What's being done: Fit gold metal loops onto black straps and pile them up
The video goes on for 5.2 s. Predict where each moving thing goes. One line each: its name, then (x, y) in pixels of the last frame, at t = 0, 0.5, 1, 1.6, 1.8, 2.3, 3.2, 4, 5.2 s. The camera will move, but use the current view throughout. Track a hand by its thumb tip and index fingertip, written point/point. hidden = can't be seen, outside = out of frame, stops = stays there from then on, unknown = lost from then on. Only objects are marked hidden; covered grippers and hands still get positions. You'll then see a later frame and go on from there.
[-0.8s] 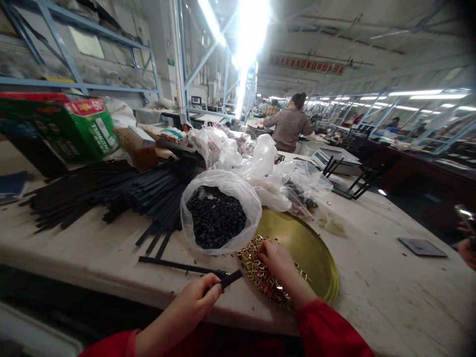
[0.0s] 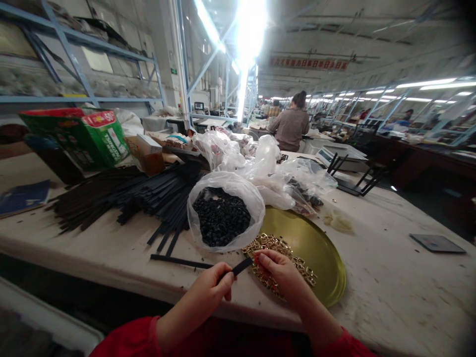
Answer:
black strap: (238, 269) (228, 264) (227, 276) (226, 275) (228, 275) (223, 267) (236, 201) (244, 235) (231, 289)
gold metal loop: (254, 258) (236, 267) (240, 267) hidden hidden hidden hidden hidden (221, 295)
plastic bag of black bands: (225, 212) (225, 212) (225, 212) (225, 212) (225, 212) (225, 212) (228, 197) (224, 209) (224, 209)
left hand: (231, 273)/(231, 285) (235, 270)/(232, 274) (225, 281)/(227, 290) (223, 281)/(217, 296) (224, 277)/(218, 292) (223, 269)/(216, 284) (239, 205)/(234, 209) (243, 240)/(240, 245) (224, 301)/(220, 293)
right hand: (257, 254)/(252, 256) (235, 270)/(236, 274) (242, 268)/(243, 264) (259, 254)/(252, 252) (265, 234)/(263, 234) (252, 248)/(249, 243) (253, 214)/(254, 209) (249, 254)/(246, 246) (224, 292)/(227, 302)

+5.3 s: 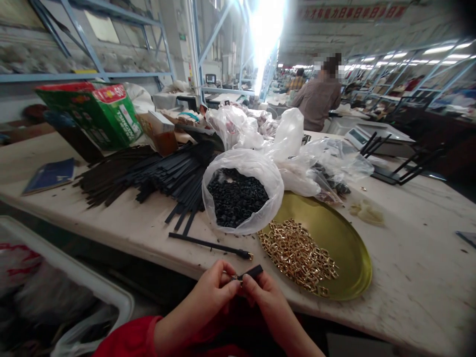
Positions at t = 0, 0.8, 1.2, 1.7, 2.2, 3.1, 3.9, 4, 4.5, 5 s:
black strap: (249, 274) (248, 287) (249, 292) (250, 298) (245, 285) (221, 238) (236, 255) (235, 251) (240, 264) (244, 271)
gold metal loop: (237, 278) (241, 294) (237, 292) (239, 297) (234, 285) hidden hidden hidden hidden hidden
small black keeper band: hidden hidden hidden hidden hidden hidden (251, 251) (251, 250) (247, 259) (238, 268)
left hand: (243, 283)/(235, 278) (246, 293)/(238, 303) (241, 296)/(237, 310) (243, 299)/(238, 318) (239, 288)/(230, 294) (222, 240)/(223, 249) (239, 259)/(241, 265) (238, 260)/(241, 266) unknown
right hand: (243, 276)/(244, 287) (246, 280)/(245, 304) (243, 296)/(247, 304) (244, 303)/(248, 309) (237, 291)/(240, 299) (240, 208)/(235, 211) (251, 250)/(255, 255) (252, 250)/(254, 256) (251, 260)/(249, 260) (249, 271)/(246, 274)

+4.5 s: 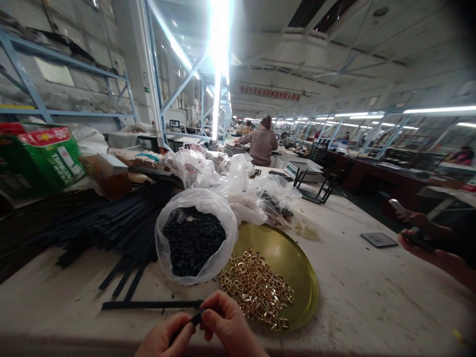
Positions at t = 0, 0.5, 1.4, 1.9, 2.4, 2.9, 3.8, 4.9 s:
black strap: (192, 322) (196, 331) outside outside outside outside outside outside
small black keeper band: (200, 313) (189, 329) outside outside outside outside outside outside
right hand: (202, 313)/(203, 314) (199, 328)/(201, 333) (200, 355)/outside outside outside outside outside outside

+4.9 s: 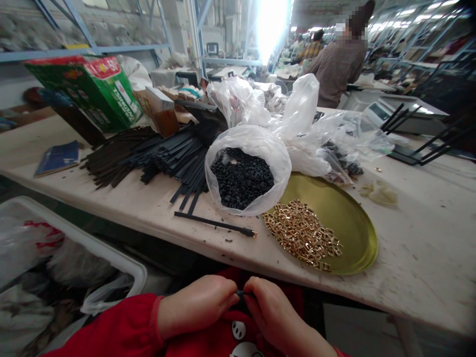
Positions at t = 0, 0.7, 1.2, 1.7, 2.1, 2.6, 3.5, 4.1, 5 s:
black strap: (239, 294) (240, 291) (241, 278) (238, 266) (244, 269) (230, 223) (210, 219) stops
black strap: (196, 196) (196, 196) (196, 196) (196, 196) (196, 196) (196, 196) (234, 229) (216, 218) (228, 230)
small black keeper band: (241, 294) (241, 292) (241, 278) (236, 266) (241, 268) hidden hidden hidden hidden
left hand: (236, 298)/(230, 313) (233, 295)/(232, 305) (236, 283)/(232, 292) unknown
right hand: (249, 295)/(244, 300) (247, 293)/(244, 299) (246, 285)/(237, 274) (243, 270)/(236, 258) (245, 271)/(241, 272) (242, 226)/(238, 221) (226, 234)/(226, 241) (254, 198)/(251, 197) (250, 211)/(258, 217)

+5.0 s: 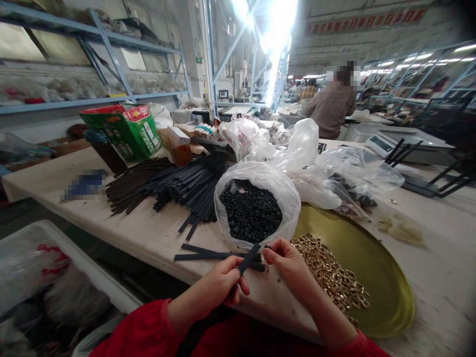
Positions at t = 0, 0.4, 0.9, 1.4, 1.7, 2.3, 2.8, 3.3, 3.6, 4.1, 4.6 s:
black strap: (239, 269) (251, 272) (247, 294) (263, 268) (264, 297) (261, 303) (261, 288) (264, 284) (261, 285) (262, 279) (261, 288)
gold metal loop: hidden hidden hidden hidden hidden hidden hidden hidden (278, 255) (280, 273) (268, 301)
small black keeper band: (263, 249) (266, 260) (262, 290) hidden hidden hidden hidden hidden hidden hidden hidden
left hand: (243, 272)/(252, 267) (249, 277)/(253, 284) (240, 298)/(238, 306) (257, 296)/(250, 294) (228, 325)/(221, 344) (257, 310)/(255, 323) (256, 298)/(259, 305) (263, 293)/(264, 299) (259, 293)/(261, 299) (263, 284)/(263, 291) (272, 301)/(266, 307)
right hand: (263, 249)/(271, 255) (269, 261)/(267, 258) (263, 295)/(260, 293) (258, 301)/(259, 301) (267, 287)/(267, 289) (269, 283)/(265, 293) (298, 266)/(294, 263) (295, 263)/(291, 260) (283, 266)/(284, 261) (284, 277)/(282, 282) (274, 304)/(269, 305)

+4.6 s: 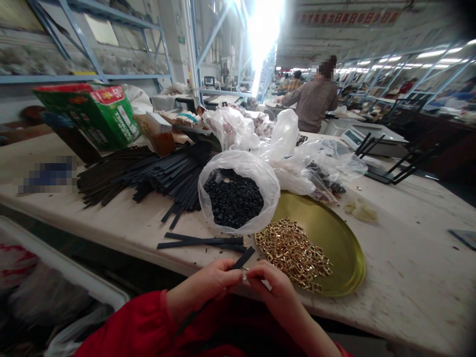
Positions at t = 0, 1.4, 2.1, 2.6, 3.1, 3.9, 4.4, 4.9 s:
black strap: (238, 265) (239, 278) (239, 283) (242, 278) (246, 288) (217, 243) (226, 237) (230, 251)
gold metal loop: (245, 277) (249, 274) (245, 275) (237, 280) (237, 288) hidden hidden hidden
small black keeper band: hidden hidden hidden hidden hidden hidden (237, 235) (239, 246)
left hand: (248, 276)/(243, 282) (235, 280)/(235, 294) (240, 292)/(242, 294) (241, 285)/(234, 291) (241, 292)/(232, 299) (223, 242)/(222, 250) (229, 239)/(229, 247) (235, 255)/(235, 264)
right hand: (250, 279)/(246, 280) (254, 265)/(250, 262) (245, 279)/(244, 277) (244, 278)/(244, 286) (241, 290)/(244, 293) (236, 209)/(235, 210) (239, 230)/(235, 229) (240, 244)/(242, 240)

